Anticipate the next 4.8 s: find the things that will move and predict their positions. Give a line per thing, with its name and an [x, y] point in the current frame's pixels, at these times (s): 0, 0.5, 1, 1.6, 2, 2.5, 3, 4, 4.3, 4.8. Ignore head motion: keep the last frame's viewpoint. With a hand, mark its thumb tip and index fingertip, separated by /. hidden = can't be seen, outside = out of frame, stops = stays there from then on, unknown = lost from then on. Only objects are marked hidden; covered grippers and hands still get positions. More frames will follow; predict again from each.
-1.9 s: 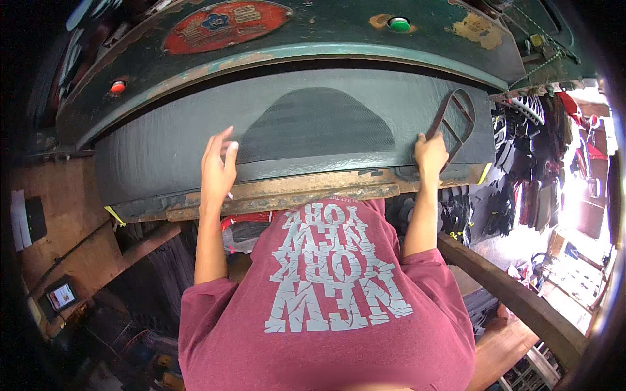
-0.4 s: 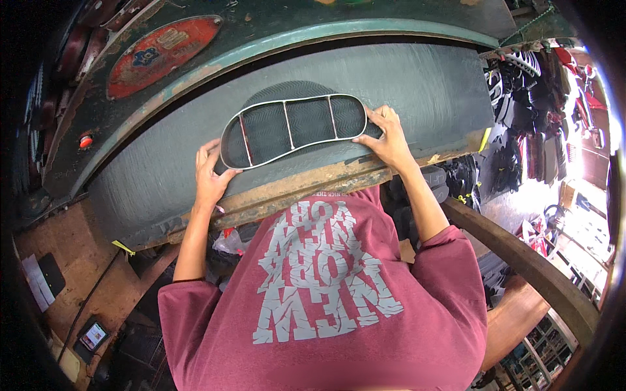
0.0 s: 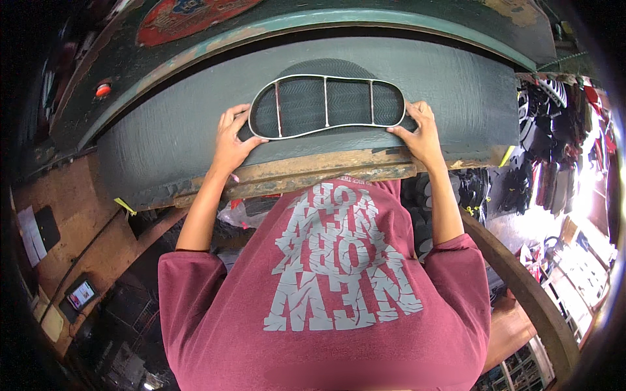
left hand: [263, 140]/[255, 110] [261, 141]/[253, 111] [248, 137]/[251, 108] [83, 150]/[79, 153] [99, 184]/[99, 185] [99, 195]/[89, 189] [110, 163]/[93, 173] [98, 175]/[84, 181] [136, 134]/[118, 135] [290, 76]/[283, 59]
right hand: [392, 131]/[401, 102] [395, 130]/[402, 102] [415, 118]/[412, 94] [434, 13]/[503, 3] [441, 89]/[505, 69] [441, 91]/[493, 72] [437, 87]/[476, 66] [419, 99]/[450, 63] [387, 84]/[426, 43] [401, 129]/[402, 126]

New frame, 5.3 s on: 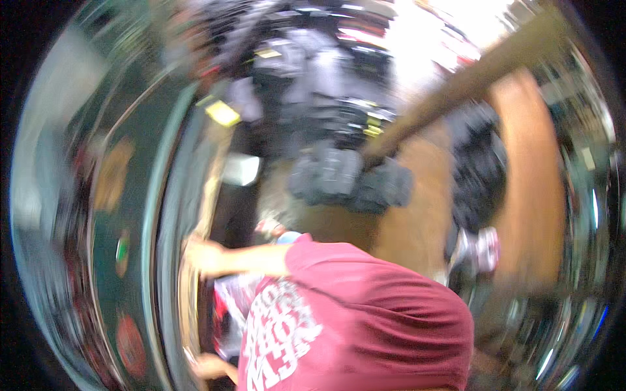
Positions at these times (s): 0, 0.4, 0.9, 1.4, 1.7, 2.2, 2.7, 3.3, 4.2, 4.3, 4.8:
sole-shaped metal cutting die: [152, 283] [152, 283] [144, 282] hidden hidden hidden hidden [150, 300] [156, 290] [156, 285] [159, 303]
dark textured rubber sheet piece: [159, 281] [159, 281] hidden hidden hidden hidden hidden outside hidden hidden hidden
large grey sliding cutting board: [181, 239] [173, 298] outside stops
left hand: [190, 352]/[186, 351] [194, 355]/[191, 355] [149, 335]/[153, 330] [143, 318]/[141, 319] [145, 310]/[141, 314] [143, 288]/[138, 295] [166, 302]/[169, 305] outside [266, 339]/[263, 343] [252, 336]/[251, 339] [202, 312]/[199, 313]
right hand: [203, 275]/[194, 259] [203, 262]/[189, 248] [161, 283]/[157, 275] [161, 296]/[155, 289] [145, 291]/[142, 282] [140, 291]/[138, 282] [142, 294]/[140, 284] [148, 300]/[149, 296] [161, 295]/[159, 289] [151, 288]/[151, 284] [172, 275]/[168, 274]

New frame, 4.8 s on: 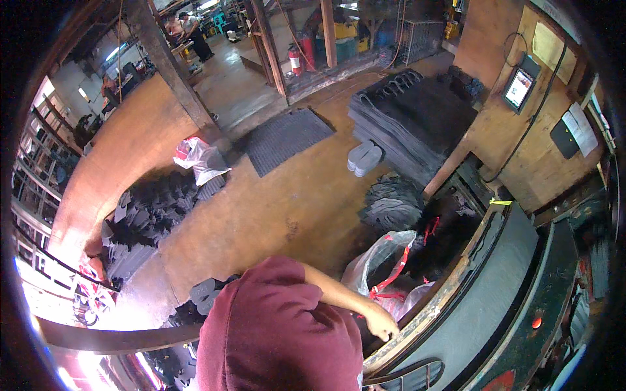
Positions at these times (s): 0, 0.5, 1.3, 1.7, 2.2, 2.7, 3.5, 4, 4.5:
sole-shaped metal cutting die: [406, 376] hidden hidden outside outside outside stops
dark ribbed rubber sole: hidden hidden hidden [412, 330] [404, 363] [415, 342] [410, 347] [431, 354] hidden
dark ribbed rubber sole: hidden hidden hidden hidden hidden [397, 368] [405, 373] [395, 362] [418, 354]
left hand: [383, 342]/[391, 339] outside outside [423, 296]/[421, 308] [385, 346]/[391, 345] [412, 316]/[414, 317] [387, 334]/[388, 330] [436, 334]/[435, 332] [390, 337]/[396, 329]
right hand: [372, 387]/[377, 388] [371, 383]/[376, 384] [377, 389]/outside outside outside outside [363, 354]/[373, 362] [362, 355]/[371, 353] [375, 368]/[374, 358]

